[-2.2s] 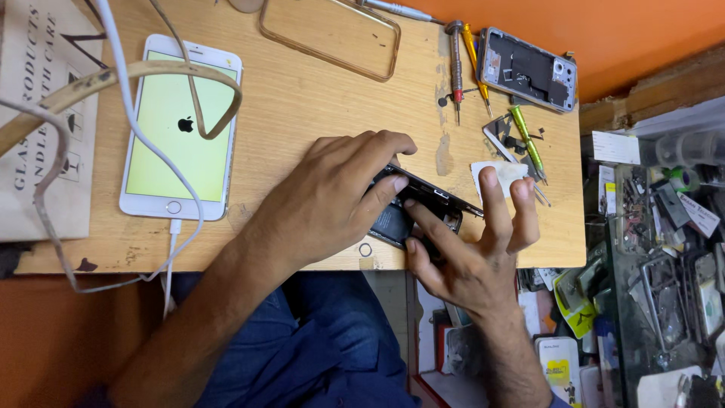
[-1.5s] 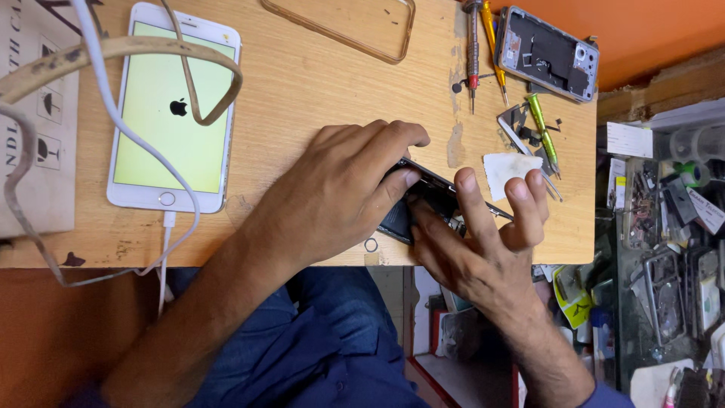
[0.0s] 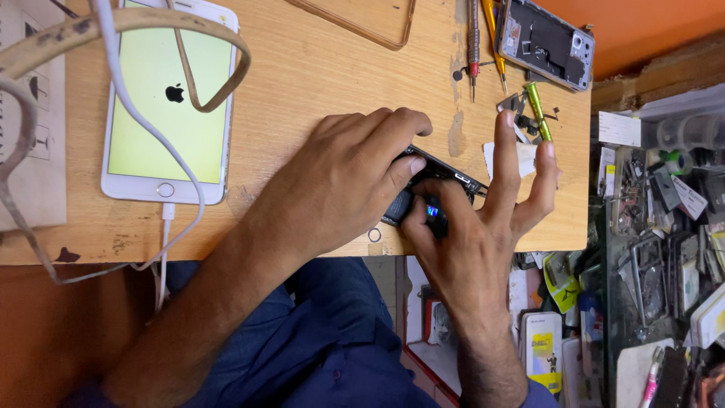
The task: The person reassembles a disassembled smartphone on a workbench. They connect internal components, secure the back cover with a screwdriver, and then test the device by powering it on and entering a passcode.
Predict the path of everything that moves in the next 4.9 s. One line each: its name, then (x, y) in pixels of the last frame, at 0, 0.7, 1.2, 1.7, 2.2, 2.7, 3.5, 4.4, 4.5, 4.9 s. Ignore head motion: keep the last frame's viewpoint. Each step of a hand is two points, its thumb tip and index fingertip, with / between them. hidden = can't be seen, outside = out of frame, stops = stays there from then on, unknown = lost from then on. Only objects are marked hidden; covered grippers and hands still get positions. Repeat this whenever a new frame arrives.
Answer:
black iPhone: (424, 190) (421, 194) (423, 195) (426, 191) (430, 210) (428, 213) (415, 187) (423, 190) (423, 192) (419, 185)
left hand: (421, 165)/(418, 133) (418, 164)/(415, 136) (420, 165)/(416, 138) (418, 165)/(415, 136) (423, 182)/(420, 143) (425, 205)/(413, 141) (377, 216)/(372, 124) (356, 179)/(372, 124) (356, 179)/(373, 124) (373, 197)/(367, 158)
right hand: (427, 204)/(429, 195) (425, 208)/(423, 197) (430, 211)/(423, 200) (424, 208)/(416, 205) (519, 210)/(527, 175) (463, 229)/(463, 188) (400, 227)/(442, 155) (416, 225)/(441, 153) (415, 225)/(438, 150) (404, 227)/(437, 150)

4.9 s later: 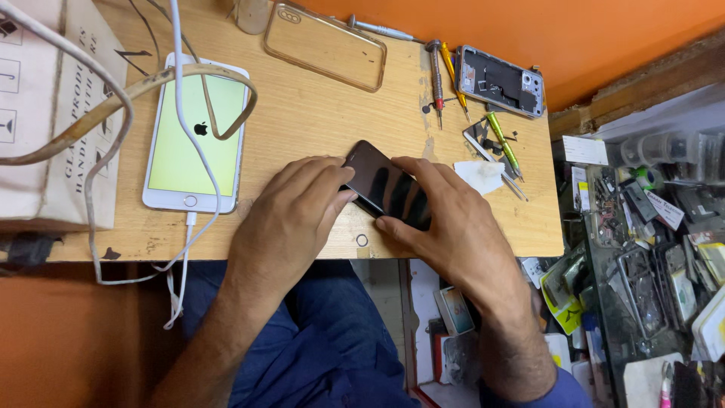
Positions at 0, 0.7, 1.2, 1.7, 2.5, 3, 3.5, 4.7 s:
black iPhone: (389, 188) (389, 189) (385, 186) (385, 184) (381, 179) (278, 160) (162, 138) (410, 197)
left hand: (354, 200)/(346, 170) (352, 203)/(342, 173) (334, 194)/(338, 165) (333, 198)/(340, 163) (302, 202)/(317, 166) unknown
right hand: (380, 222)/(400, 161) (381, 225)/(388, 171) (380, 227)/(386, 171) (379, 227)/(383, 169) (360, 212)/(401, 159) unknown

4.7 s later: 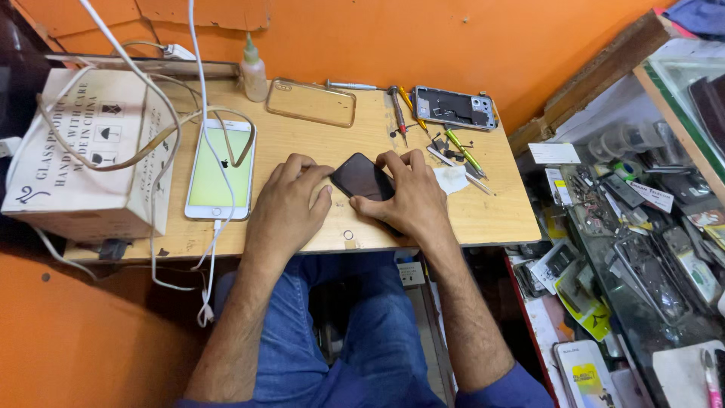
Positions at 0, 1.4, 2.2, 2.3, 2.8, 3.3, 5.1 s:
black iPhone: (369, 184) (371, 187) (370, 187) (371, 186) (370, 187) (371, 187) (396, 200)
right hand: (354, 206)/(381, 167) (354, 204)/(383, 164) (353, 204)/(383, 164) (354, 204)/(383, 163) (354, 204)/(383, 164) (354, 204)/(383, 164) (700, 370)/outside

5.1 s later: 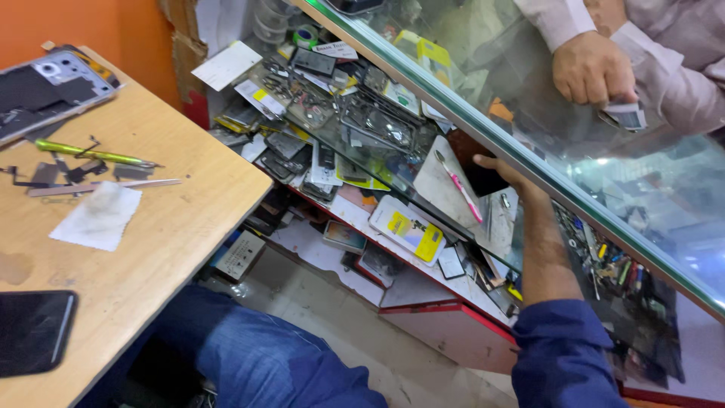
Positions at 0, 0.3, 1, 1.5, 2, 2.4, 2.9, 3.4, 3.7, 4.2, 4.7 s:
backless Android phone with red screen tab: (476, 164) (409, 225) outside outside outside outside outside outside outside outside outside
right hand: (476, 160)/(492, 145) (408, 221)/(404, 207) outside outside outside outside outside outside outside outside outside

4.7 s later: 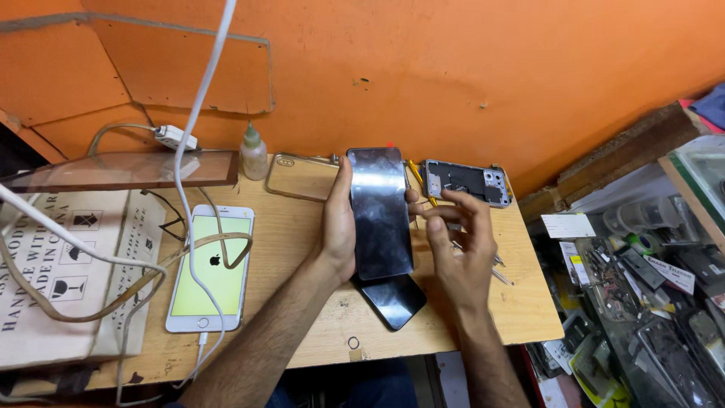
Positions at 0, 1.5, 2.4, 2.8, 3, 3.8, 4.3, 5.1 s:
backless Android phone with red screen tab: (379, 213) (460, 252) (420, 234) (394, 235) (393, 233) (391, 237) (390, 236) (389, 228)
left hand: (341, 157)/(405, 177) (420, 255)/(433, 243) (428, 244)/(419, 211) (403, 204)/(410, 199) (397, 198)/(410, 197) (399, 200)/(408, 192) (399, 200)/(406, 192) (396, 195)/(397, 188)
right hand: (430, 223)/(444, 198) (472, 235)/(489, 233) (430, 263)/(441, 251) (401, 261)/(409, 250) (430, 237)/(419, 232) (427, 230)/(421, 231) (426, 231)/(420, 232) (409, 250)/(409, 234)

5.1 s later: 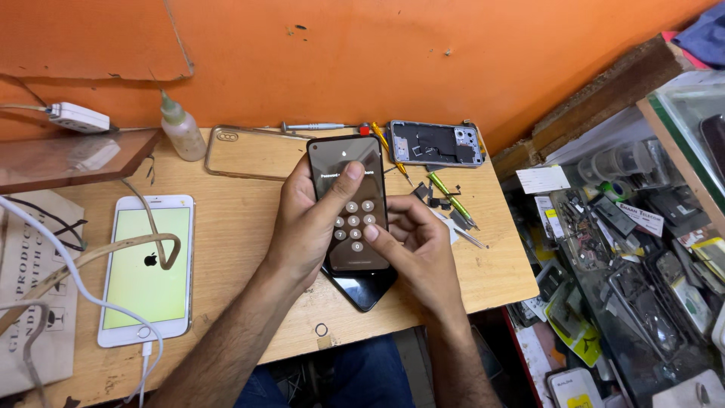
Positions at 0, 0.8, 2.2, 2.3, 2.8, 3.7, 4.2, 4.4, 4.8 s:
backless Android phone with red screen tab: (351, 204) (361, 197) (363, 199) (364, 199) (365, 203) (366, 199) (355, 191) (354, 188) (362, 193)
left hand: (354, 167)/(356, 157) (318, 160)/(388, 165) (323, 163)/(390, 172) (322, 164)/(388, 171) (325, 164)/(391, 172) (326, 161)/(392, 166) (309, 153)/(377, 151) (304, 151)/(380, 152) (316, 153)/(389, 158)
right hand: (375, 226)/(374, 208) (382, 233)/(401, 201) (361, 272)/(358, 217) (362, 273)/(359, 219) (401, 248)/(382, 217) (448, 229)/(419, 216) (425, 217)/(414, 208) (388, 254)/(383, 237) (388, 245)/(387, 207)

